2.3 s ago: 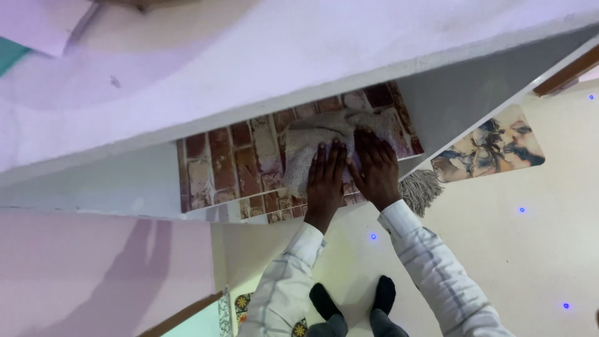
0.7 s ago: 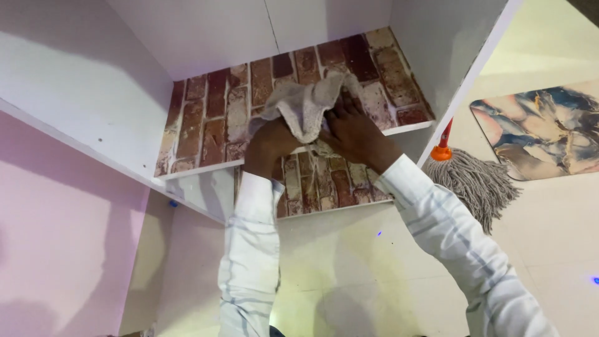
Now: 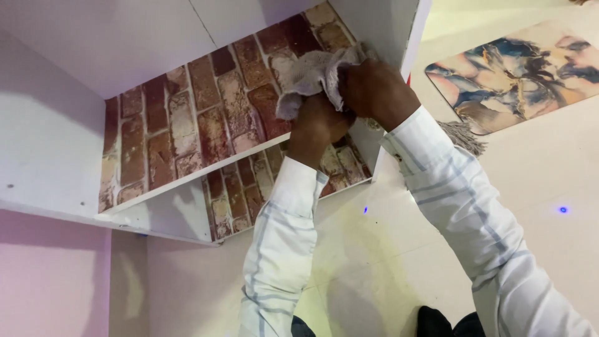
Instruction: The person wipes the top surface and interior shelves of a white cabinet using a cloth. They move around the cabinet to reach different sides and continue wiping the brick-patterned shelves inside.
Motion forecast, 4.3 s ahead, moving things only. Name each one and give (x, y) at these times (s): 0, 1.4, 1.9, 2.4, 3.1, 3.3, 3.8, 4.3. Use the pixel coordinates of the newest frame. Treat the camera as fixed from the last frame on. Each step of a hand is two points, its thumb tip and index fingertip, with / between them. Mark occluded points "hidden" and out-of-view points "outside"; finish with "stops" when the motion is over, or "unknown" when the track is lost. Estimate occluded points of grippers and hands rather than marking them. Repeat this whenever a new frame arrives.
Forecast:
beige woven cleaning cloth: (318, 77) (283, 50) (182, 62) (115, 112) (110, 181) (123, 164) (264, 77) (306, 107)
left hand: (354, 111)/(346, 94) (309, 76)/(286, 67) (199, 88)/(184, 82) (137, 121)/(125, 119) (135, 182)/(126, 178) (156, 174)/(145, 170) (289, 111)/(275, 107) (313, 156)/(305, 148)
right hand: (346, 81)/(352, 83) (296, 59)/(302, 41) (200, 72)/(201, 60) (133, 124)/(126, 111) (138, 189)/(128, 170) (152, 180)/(141, 159) (299, 100)/(292, 83) (330, 155)/(322, 118)

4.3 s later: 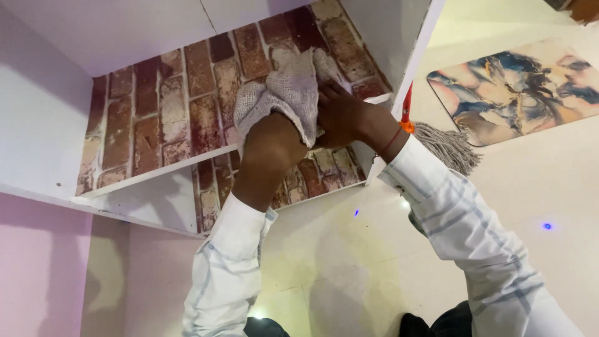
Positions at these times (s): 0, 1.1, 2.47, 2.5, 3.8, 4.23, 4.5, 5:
beige woven cleaning cloth: (290, 94) (317, 82) (247, 89) (251, 88) (314, 68) (315, 75) (313, 68) (298, 58)
left hand: (293, 142)/(286, 134) (329, 118)/(330, 117) (252, 123)/(249, 114) (255, 122)/(252, 114) (338, 100)/(332, 86) (334, 104)/(330, 104) (338, 99)/(326, 79) (325, 89)/(311, 88)
right hand: (310, 144)/(306, 107) (358, 102)/(351, 92) (271, 118)/(276, 115) (274, 118)/(279, 116) (343, 86)/(346, 88) (344, 92)/(343, 92) (336, 77)/(341, 77) (320, 62)/(320, 48)

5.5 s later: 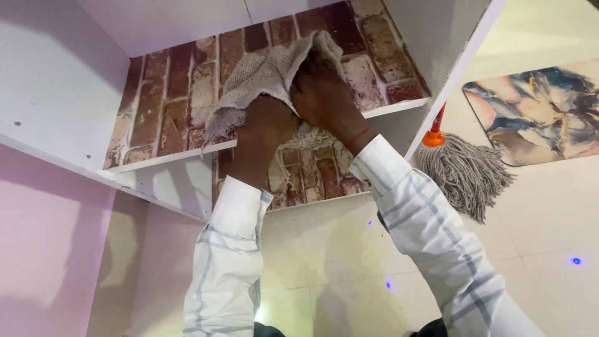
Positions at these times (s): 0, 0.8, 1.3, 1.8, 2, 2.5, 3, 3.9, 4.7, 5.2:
beige woven cleaning cloth: (273, 80) (324, 81) (319, 64) (312, 70) (310, 68) (257, 80) (242, 89) (299, 68) (160, 142) (166, 141)
left hand: (302, 112)/(292, 109) (317, 70)/(282, 64) (302, 67)/(273, 55) (292, 60)/(271, 24) (315, 76)/(303, 54) (249, 75)/(248, 54) (240, 84)/(234, 62) (296, 84)/(294, 54) (159, 152)/(149, 128) (171, 172)/(157, 140)
right hand: (295, 86)/(298, 63) (361, 59)/(362, 47) (353, 55)/(356, 37) (336, 63)/(340, 25) (320, 74)/(331, 38) (258, 98)/(270, 54) (248, 105)/(255, 64) (306, 83)/(319, 45) (181, 159)/(177, 120) (210, 159)/(186, 130)

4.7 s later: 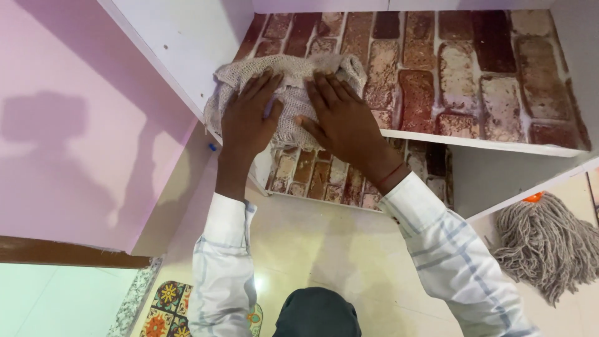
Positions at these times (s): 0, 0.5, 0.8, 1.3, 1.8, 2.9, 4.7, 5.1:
beige woven cleaning cloth: (285, 94) (295, 95) (313, 94) (402, 101) (465, 101) outside outside outside
left hand: (278, 102)/(279, 77) (285, 125)/(288, 91) (310, 131)/(307, 93) (403, 146)/(397, 103) (460, 131)/(459, 125) outside outside outside
right hand: (300, 117)/(311, 80) (324, 129)/(318, 92) (346, 135)/(330, 99) (437, 116)/(442, 92) (495, 136)/(501, 96) outside outside outside

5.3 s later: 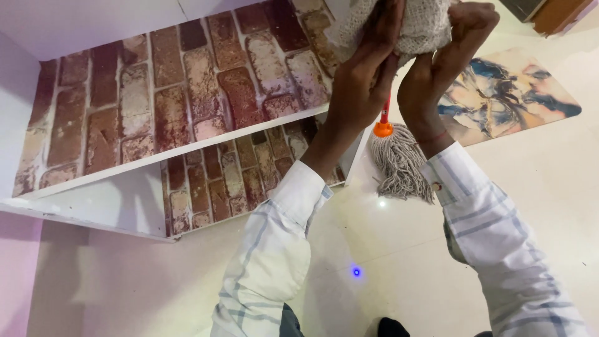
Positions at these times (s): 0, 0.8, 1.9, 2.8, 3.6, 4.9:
beige woven cleaning cloth: (407, 28) (376, 91) (355, 135) (350, 152) (345, 158) (334, 177)
left hand: (392, 53)/(399, 24) (382, 128)/(394, 108) (355, 160)/(353, 139) (349, 168)/(348, 168) (350, 172)/(348, 172) (356, 198)/(347, 184)
right hand: (426, 39)/(452, 13) (386, 107)/(412, 92) (359, 160)/(371, 140) (356, 181)/(363, 156) (356, 170)/(369, 167) (349, 187)/(353, 170)

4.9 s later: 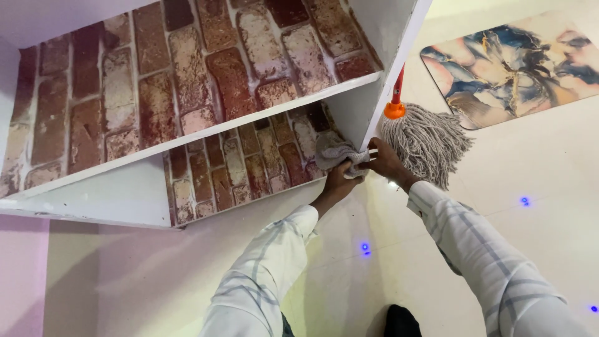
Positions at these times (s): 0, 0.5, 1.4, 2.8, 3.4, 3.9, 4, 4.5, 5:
beige woven cleaning cloth: (343, 155) (357, 142) (394, 94) (365, 20) (380, 1) outside (409, 0) (326, 26) (294, 42)
left hand: (365, 178)/(356, 163) (374, 171)/(362, 147) (405, 134)/(386, 88) (437, 7)/outside (429, 16)/outside (411, 20)/outside (396, 27)/outside (329, 64)/(324, 22) (297, 81)/(287, 42)
right hand: (358, 167)/(363, 148) (382, 145)/(381, 136) (426, 67)/(438, 53) outside outside outside outside (338, 44)/(340, 12) (306, 53)/(305, 19)

